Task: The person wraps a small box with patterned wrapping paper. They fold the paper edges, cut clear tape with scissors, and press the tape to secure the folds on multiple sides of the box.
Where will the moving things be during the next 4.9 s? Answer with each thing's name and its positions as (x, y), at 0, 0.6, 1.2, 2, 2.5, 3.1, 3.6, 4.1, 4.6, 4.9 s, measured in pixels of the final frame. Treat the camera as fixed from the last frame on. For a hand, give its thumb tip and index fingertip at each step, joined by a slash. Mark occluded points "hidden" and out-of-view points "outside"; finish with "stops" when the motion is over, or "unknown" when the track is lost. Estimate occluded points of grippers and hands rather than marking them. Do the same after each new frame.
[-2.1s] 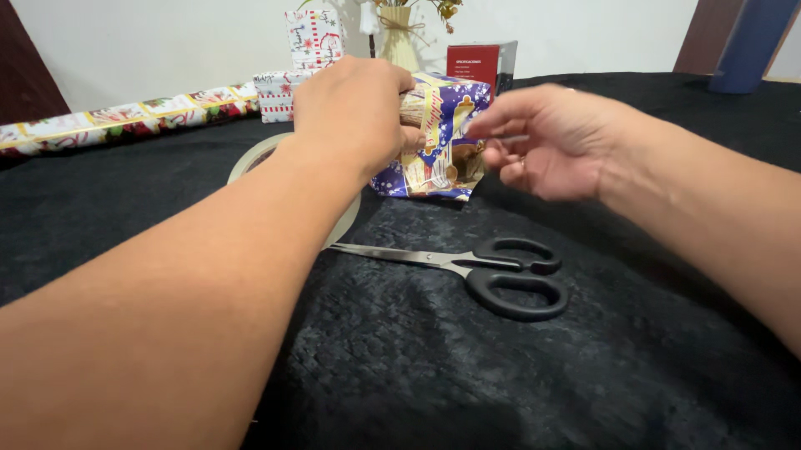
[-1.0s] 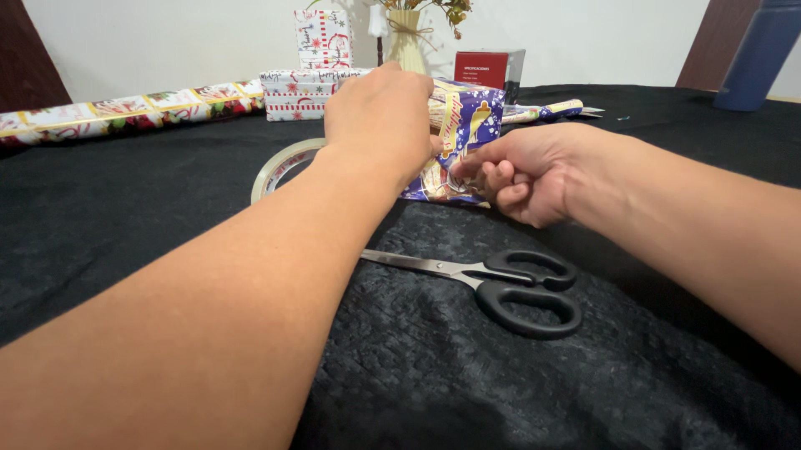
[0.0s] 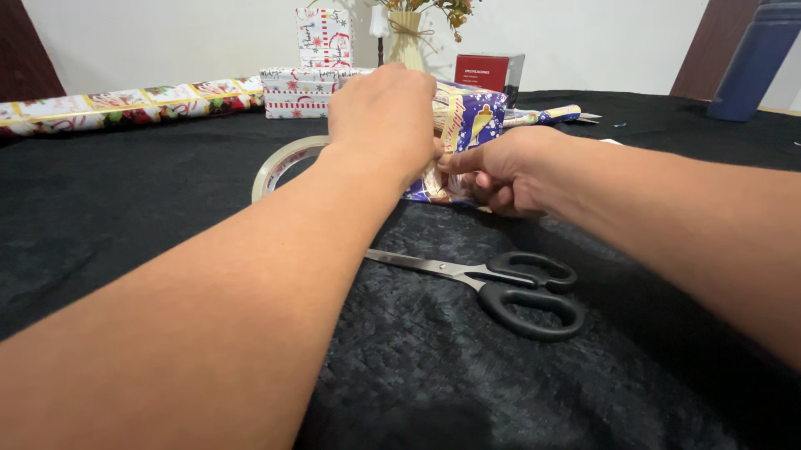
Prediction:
box in purple patterned wrapping paper: (456, 138) (453, 142) (422, 141) stops
roll of clear tape: (313, 191) (337, 203) (368, 185) (320, 241) (356, 235) (412, 228) (373, 233) (331, 261) (336, 240) (345, 251)
left hand: (434, 150)/(420, 108) (445, 127)/(421, 88) outside (331, 8)/(333, 10) (335, 27)/(287, 41) (381, 44)/(386, 57) (327, 33)/(340, 63) (312, 62)/(292, 62) (332, 54)/(316, 57) (331, 47)/(340, 66)
right hand: (446, 166)/(457, 174) (478, 182)/(513, 179) (382, 126)/(372, 116) (378, 93)/(353, 112) (367, 82)/(350, 96) (409, 83)/(379, 86) (409, 178)/(390, 168) (326, 227)/(314, 217) (366, 251)/(362, 237) (521, 312)/(537, 264)

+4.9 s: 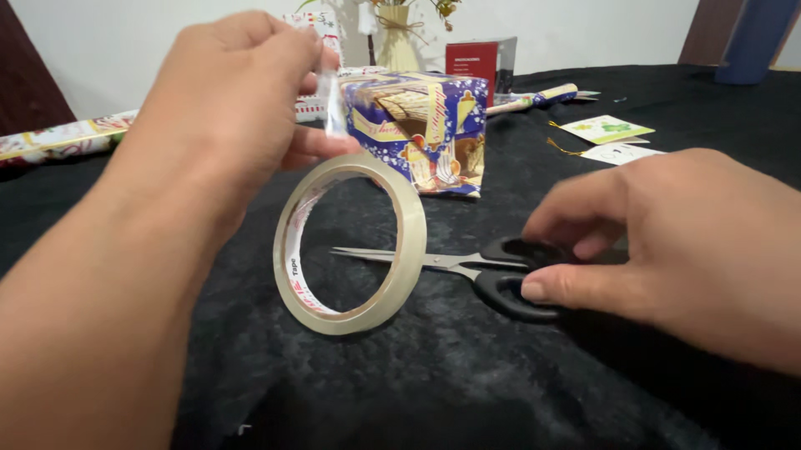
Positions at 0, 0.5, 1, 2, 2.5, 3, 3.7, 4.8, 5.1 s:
box in purple patterned wrapping paper: (413, 131) (413, 131) (413, 131) (413, 131) (413, 131) (466, 141) (475, 133) (467, 138) (464, 132)
roll of clear tape: (349, 244) (340, 276) (343, 301) (327, 301) (371, 290) (401, 213) (409, 214) (398, 205) (395, 207)
black-handled scissors: (473, 267) (604, 192) (535, 186) (536, 255) stops
left hand: (319, 45)/(330, 63) (362, 156)/(373, 112) (375, 173)/(399, 120) outside/(388, 38) (421, 32)/(435, 71) (440, 100)/(439, 77) (442, 93)/(440, 82) (445, 82)/(438, 76) (437, 97)/(443, 65)
right hand: (527, 292)/(543, 245) (631, 232)/(635, 229) (582, 180)/(624, 246) (538, 216)/(544, 206) (480, 102)/(473, 118) (500, 116)/(502, 123) (487, 114)/(495, 122) (505, 120)/(513, 129) (503, 138)/(498, 135)

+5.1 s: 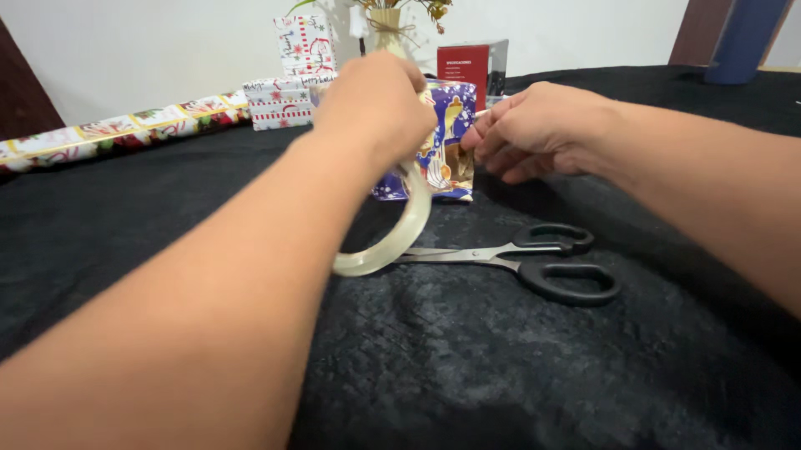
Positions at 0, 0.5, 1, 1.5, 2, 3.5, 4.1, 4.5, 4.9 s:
box in purple patterned wrapping paper: (436, 144) (433, 139) (393, 147) stops
roll of clear tape: (372, 217) (358, 226) (365, 216) (363, 219) (345, 260) (332, 294) (320, 314) (314, 293) (320, 311)
black-handled scissors: (511, 259) (511, 259) (507, 259) (496, 269) (496, 269) (539, 203) (535, 210) (516, 260) (514, 262)
left hand: (409, 107)/(416, 75) (408, 114)/(420, 89) (379, 100)/(371, 44) (369, 128)/(362, 24) (385, 135)/(372, 37) (355, 198)/(385, 85) (350, 210)/(388, 96) (330, 180)/(353, 63) (345, 194)/(371, 68)
right hand: (478, 146)/(473, 143) (483, 146)/(466, 149) (556, 256)/(560, 225) (398, 168)/(411, 205) (365, 195)/(388, 235) (614, 162)/(654, 268) (574, 223)/(626, 250) (562, 269)/(566, 224) (397, 160)/(404, 141)

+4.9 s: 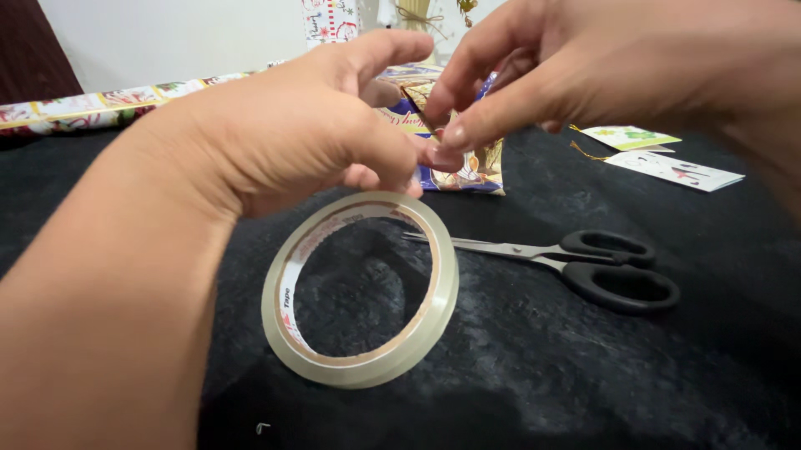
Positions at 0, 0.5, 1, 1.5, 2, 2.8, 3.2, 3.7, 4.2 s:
box in purple patterned wrapping paper: (444, 135) (444, 135) (449, 122) (456, 122) (470, 114) (456, 132) (461, 130) (448, 105) (455, 101)
roll of clear tape: (360, 289) (329, 294) (352, 212) (348, 217) (359, 211) (350, 216) (345, 218) (332, 207) (307, 212)
left hand: (401, 173)/(431, 49) (387, 174)/(397, 96) (400, 93)/(421, 69) (432, 119)/(427, 90) (437, 118)/(427, 85) (430, 138)/(417, 82) (430, 144)/(436, 65) (455, 172)/(441, 144) (427, 168)/(423, 139)
right hand: (451, 144)/(457, 127) (501, 74)/(495, 85) (466, 142)/(447, 131) (456, 149)/(438, 136) (456, 142)/(438, 137) (528, 99)/(514, 106) (523, 198)/(486, 154) (507, 169)/(493, 148) (488, 151)/(482, 137)

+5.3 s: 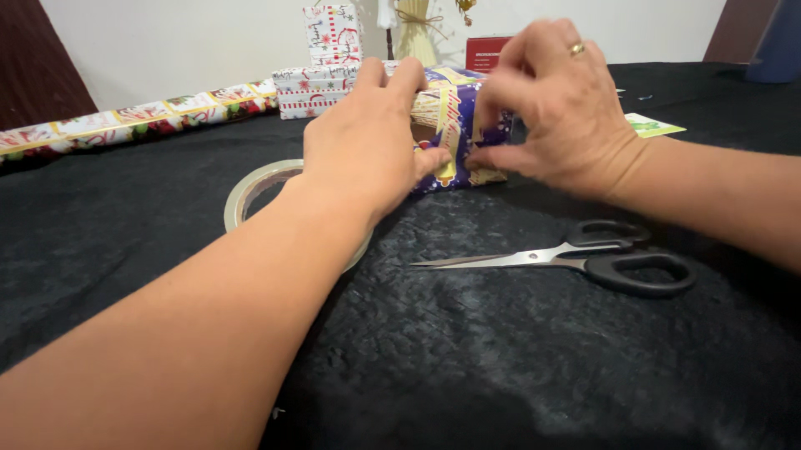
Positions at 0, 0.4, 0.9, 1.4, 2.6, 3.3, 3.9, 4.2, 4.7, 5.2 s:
box in purple patterned wrapping paper: (448, 127) (454, 133) (450, 135) (451, 131) (473, 157) (427, 154) (423, 149) (426, 146) (435, 156) (436, 150)
roll of clear tape: (298, 219) (304, 220) (307, 221) (304, 221) hidden (97, 326) (91, 331) (96, 323) (109, 311) (131, 337)
left hand: (443, 161)/(414, 80) (449, 133)/(416, 85) (443, 123)/(414, 88) (445, 121)/(416, 84) (459, 169)/(413, 91) (401, 262)/(352, 100) (400, 249)/(357, 120) (404, 248)/(362, 113) (422, 287)/(355, 83) (421, 230)/(359, 97)
right hand: (480, 163)/(491, 120) (466, 146)/(468, 80) (488, 170)/(478, 75) (491, 178)/(481, 71) (512, 227)/(503, 84) (480, 206)/(455, 94) (445, 190)/(452, 87) (440, 198)/(454, 88) (530, 169)/(483, 80) (526, 235)/(481, 50)

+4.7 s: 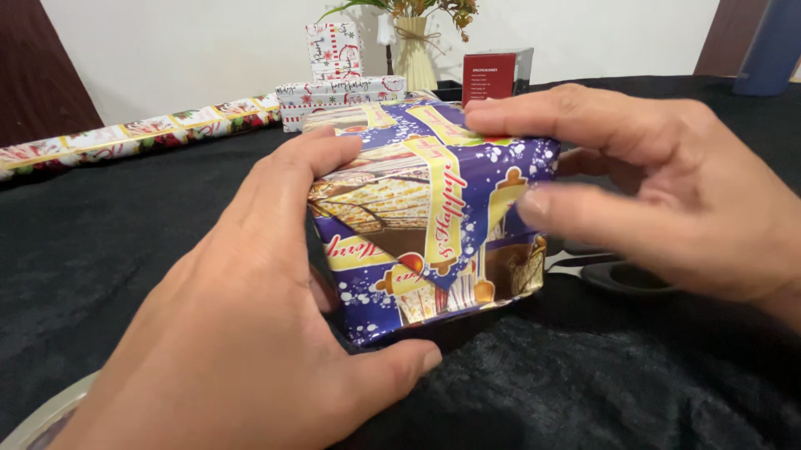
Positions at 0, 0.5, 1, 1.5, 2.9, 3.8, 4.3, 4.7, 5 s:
box in purple patterned wrapping paper: (428, 219) (429, 208) (424, 202) (418, 209) (393, 202) stops
roll of clear tape: (56, 415) (89, 428) (82, 433) (61, 433) (231, 405) (390, 359) (443, 388) (480, 417) (446, 313)
left hand: (416, 349)/(341, 133) (415, 283)/(347, 143) (421, 305)/(343, 160) (425, 247)/(343, 167) (182, 187)/(195, 22) (319, 133)/(314, 9) (308, 105)/(288, 15) (179, 125)/(231, 207) (265, 134)/(358, 214)
right hand: (529, 220)/(478, 126) (525, 286)/(475, 95) (496, 277)/(470, 119) (481, 248)/(483, 133) (556, 66)/(532, 57) (416, 240)/(383, 214) (362, 180)/(337, 245) (379, 244)/(364, 305) (414, 165)/(399, 206)

